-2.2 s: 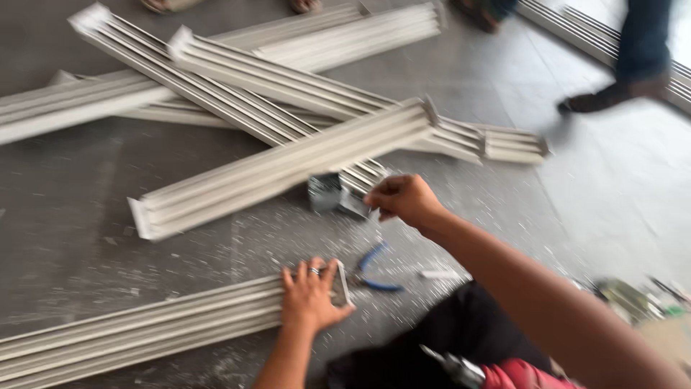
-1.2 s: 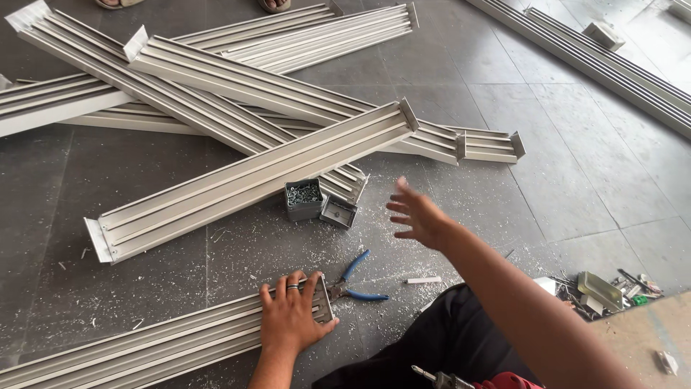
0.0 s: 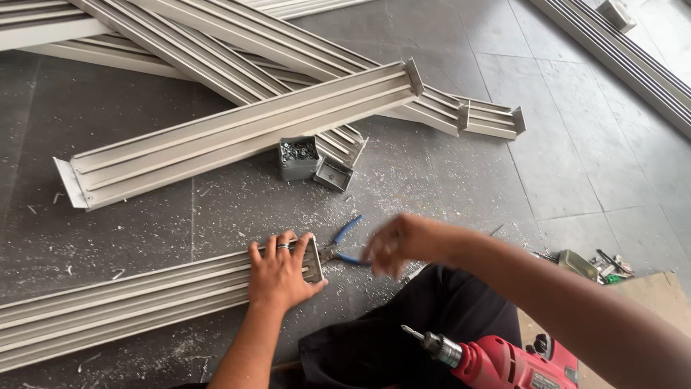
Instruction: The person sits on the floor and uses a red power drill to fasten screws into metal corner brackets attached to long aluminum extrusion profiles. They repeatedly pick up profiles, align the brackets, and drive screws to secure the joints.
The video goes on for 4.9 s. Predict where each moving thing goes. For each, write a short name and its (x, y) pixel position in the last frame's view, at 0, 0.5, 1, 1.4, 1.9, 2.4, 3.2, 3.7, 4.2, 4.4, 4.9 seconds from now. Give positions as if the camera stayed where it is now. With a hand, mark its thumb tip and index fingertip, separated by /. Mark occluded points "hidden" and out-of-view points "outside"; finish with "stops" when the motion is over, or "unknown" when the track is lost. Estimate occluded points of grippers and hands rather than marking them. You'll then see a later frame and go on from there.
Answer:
red power drill: (510, 365) (510, 365) (510, 365) (510, 365) (507, 373) (406, 286) (393, 259) (381, 265) (374, 263) (376, 260) (371, 262)
small screw: hidden hidden hidden hidden (404, 334) (318, 272) hidden hidden hidden hidden hidden
left hand: (325, 289)/(307, 234) (325, 291)/(307, 236) (327, 290)/(308, 237) (326, 289)/(307, 236) (327, 292)/(307, 234) (325, 292)/(306, 236) (310, 257)/(300, 243) (309, 257)/(301, 251) (312, 264)/(302, 249) (326, 274)/(295, 234) (330, 297)/(306, 238)
right hand: (377, 260)/(367, 260) (404, 331)/(397, 330) (409, 343)/(405, 341) (418, 343)/(408, 333) (537, 385)/(522, 357) (438, 318)/(407, 259) (413, 267)/(410, 237) (397, 276)/(387, 238) (393, 277)/(379, 235) (396, 271)/(385, 233) (382, 277)/(368, 232)

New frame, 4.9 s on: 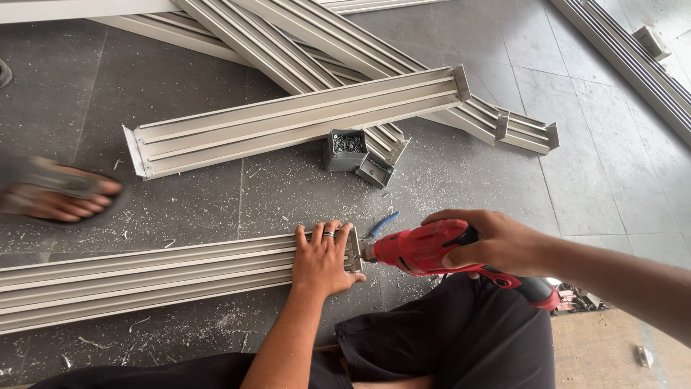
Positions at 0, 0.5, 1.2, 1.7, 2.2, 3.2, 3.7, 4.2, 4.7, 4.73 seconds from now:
red power drill: (443, 250) (420, 249) (402, 263) (390, 260) (384, 259) (477, 266) (467, 276) (466, 266) (484, 227) (484, 226)
long ribbed aluminum profile: (167, 277) (167, 277) (167, 277) (167, 277) (167, 277) (167, 277) (188, 276) (186, 276) stops
left hand: (366, 282)/(346, 223) (359, 276)/(346, 224) (358, 278)/(347, 222) (357, 278)/(348, 222) (357, 278)/(348, 222) (353, 278)/(338, 217) (359, 274)/(345, 219) (357, 274)/(341, 217) (351, 201)/(337, 193) (344, 187)/(333, 186)
right hand: (443, 266)/(423, 223) (419, 268)/(405, 226) (436, 293)/(387, 247) (434, 295)/(378, 252) (438, 291)/(377, 256) (467, 269)/(465, 263) (457, 268)/(445, 270) (459, 256)/(438, 257) (492, 230)/(455, 223) (493, 230)/(456, 222)

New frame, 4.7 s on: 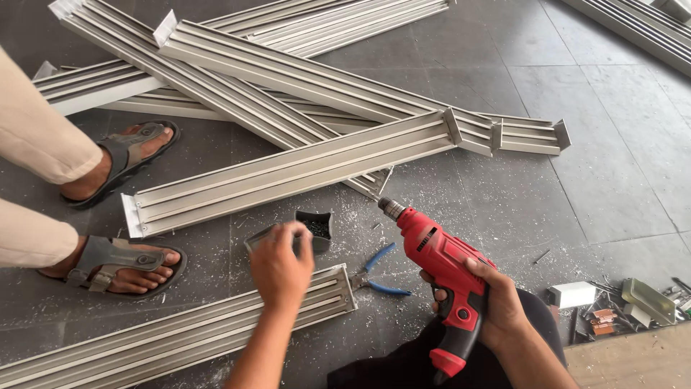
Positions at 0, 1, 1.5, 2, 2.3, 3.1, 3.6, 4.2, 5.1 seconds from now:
red power drill: (447, 263) (455, 269) (439, 290) (430, 297) (439, 289) (434, 273) (360, 272) (319, 274) (302, 273)
small screw: hidden hidden (313, 227) (312, 244) (328, 227) hidden hidden hidden hidden
left hand: (312, 233)/(304, 233) (305, 226)/(305, 219) (305, 231)/(307, 225) (304, 246)/(307, 240) (319, 252)/(315, 225) (335, 323)/(322, 255) (337, 333)/(339, 259) (333, 330)/(340, 260) (331, 334)/(338, 262)
right hand: (469, 261)/(436, 253) (462, 260)/(430, 255) (457, 285)/(423, 280) (446, 291)/(416, 292) (475, 303)/(434, 287) (472, 284)/(454, 260) (401, 291)/(382, 245) (370, 299)/(350, 250) (393, 291)/(333, 269)

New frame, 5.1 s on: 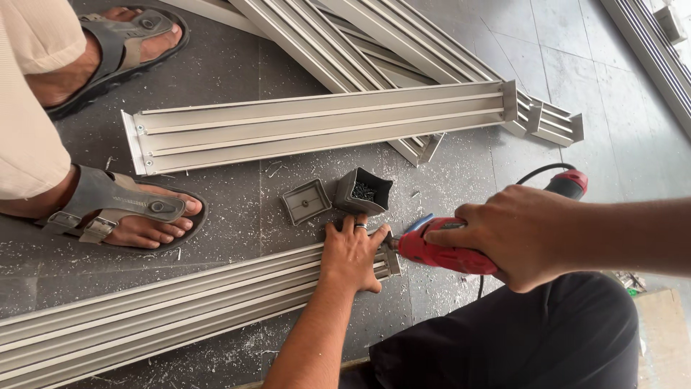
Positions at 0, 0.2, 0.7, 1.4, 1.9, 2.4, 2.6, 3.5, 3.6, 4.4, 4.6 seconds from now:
red power drill: (453, 246) (450, 249) (447, 242) (565, 358) outside stops
long ribbed aluminum profile: (189, 311) (189, 311) (189, 311) (181, 306) (254, 284) outside outside (209, 301) stops
metal corner bracket: hidden hidden hidden hidden hidden hidden hidden hidden hidden (658, 215) (444, 237)
left hand: (372, 295)/(384, 224) (370, 296)/(383, 224) (372, 296)/(387, 224) (323, 304)/(320, 227) (298, 304)/(292, 226) unknown
right hand: (512, 272)/(427, 238) (510, 272)/(428, 239) (504, 266)/(421, 235) (619, 384)/(598, 308) (593, 358)/(604, 286) outside/(384, 323) (366, 314)/(372, 282) (557, 220)/(554, 198) (573, 242)/(592, 223) outside/(629, 201) (437, 247)/(430, 233)

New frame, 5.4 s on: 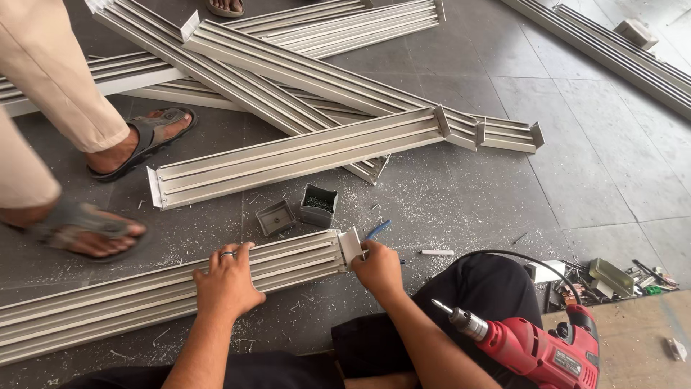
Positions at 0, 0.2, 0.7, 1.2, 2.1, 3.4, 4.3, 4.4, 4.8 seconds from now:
metal corner bracket: (350, 246) (348, 247) (351, 249) (344, 258) (343, 255) (338, 259) stops
left hand: (259, 302)/(245, 244) (260, 303)/(246, 245) (265, 302)/(252, 244) (276, 304)/(258, 247) (351, 279)/(336, 232) (347, 285)/(328, 230) (349, 288)/(330, 230) (350, 290)/(330, 230) (350, 287)/(333, 237)
right hand: (357, 259)/(361, 247) (354, 257)/(359, 250) (355, 258)/(359, 255) (357, 257)/(358, 256) (350, 226)/(345, 210) (395, 251)/(382, 249) (422, 301)/(408, 298) (435, 306)/(408, 290) (550, 363)/(552, 326)

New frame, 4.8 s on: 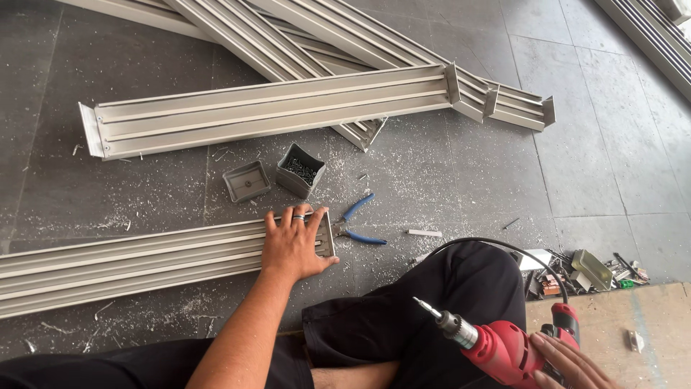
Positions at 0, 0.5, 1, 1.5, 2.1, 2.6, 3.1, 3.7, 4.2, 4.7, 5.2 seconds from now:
red power drill: (513, 356) (492, 317) (372, 246) (352, 241) (347, 246) (344, 246) (336, 245) (412, 240) (429, 238) (438, 213) (445, 211)
small screw: (418, 300) (375, 249) hidden hidden hidden hidden hidden hidden hidden hidden hidden
left hand: (336, 265)/(322, 207) (330, 264)/(317, 209) (330, 263)/(318, 209) (331, 264)/(320, 208) (332, 265)/(322, 208) (332, 264)/(322, 207) (330, 263)/(324, 208) (322, 260)/(309, 200) (328, 257)/(307, 193) (309, 166)/(303, 168) (299, 162)/(298, 163)
right hand: (529, 364)/(539, 329) (512, 358)/(507, 294) (392, 281)/(375, 219) (370, 271)/(361, 217) (373, 280)/(349, 226) (391, 275)/(341, 237) (388, 277)/(324, 240) (412, 257)/(417, 226) (432, 237)/(417, 240) (451, 214)/(420, 209) (456, 213)/(423, 207)

